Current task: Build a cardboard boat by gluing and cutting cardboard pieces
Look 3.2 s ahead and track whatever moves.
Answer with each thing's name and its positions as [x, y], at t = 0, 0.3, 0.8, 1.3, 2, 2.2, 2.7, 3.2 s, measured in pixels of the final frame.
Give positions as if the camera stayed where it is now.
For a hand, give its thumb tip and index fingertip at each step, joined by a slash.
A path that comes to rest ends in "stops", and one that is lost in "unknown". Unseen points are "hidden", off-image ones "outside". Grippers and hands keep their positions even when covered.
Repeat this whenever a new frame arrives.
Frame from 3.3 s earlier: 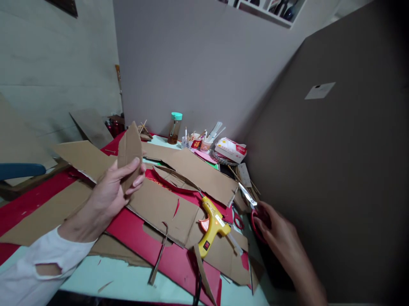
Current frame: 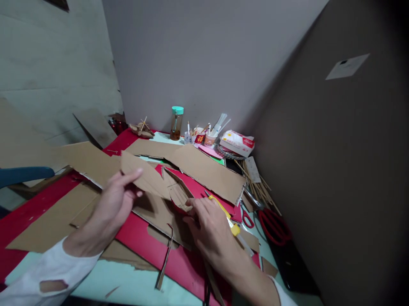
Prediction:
leaf-shaped cardboard piece: [145, 176] [148, 179] [164, 180] [224, 176] [194, 242] [181, 258] [172, 217] [179, 186]
red and brown cardboard boat hull: [178, 190] [163, 205] [170, 205] stops
left hand: [150, 172]/[143, 168] [148, 168]/[144, 161] [166, 185]/[163, 178] [147, 176]/[141, 186] [176, 216]/[177, 210] [177, 240]/[188, 222] [180, 211]/[183, 205] [189, 184]/[185, 178]
right hand: [191, 216]/[186, 211] [178, 221]/[174, 221] [188, 205]/[180, 210] [258, 177]/[258, 190] [224, 196]/[228, 212] [207, 209]/[210, 223] [263, 219]/[263, 218] [260, 217]/[264, 212]

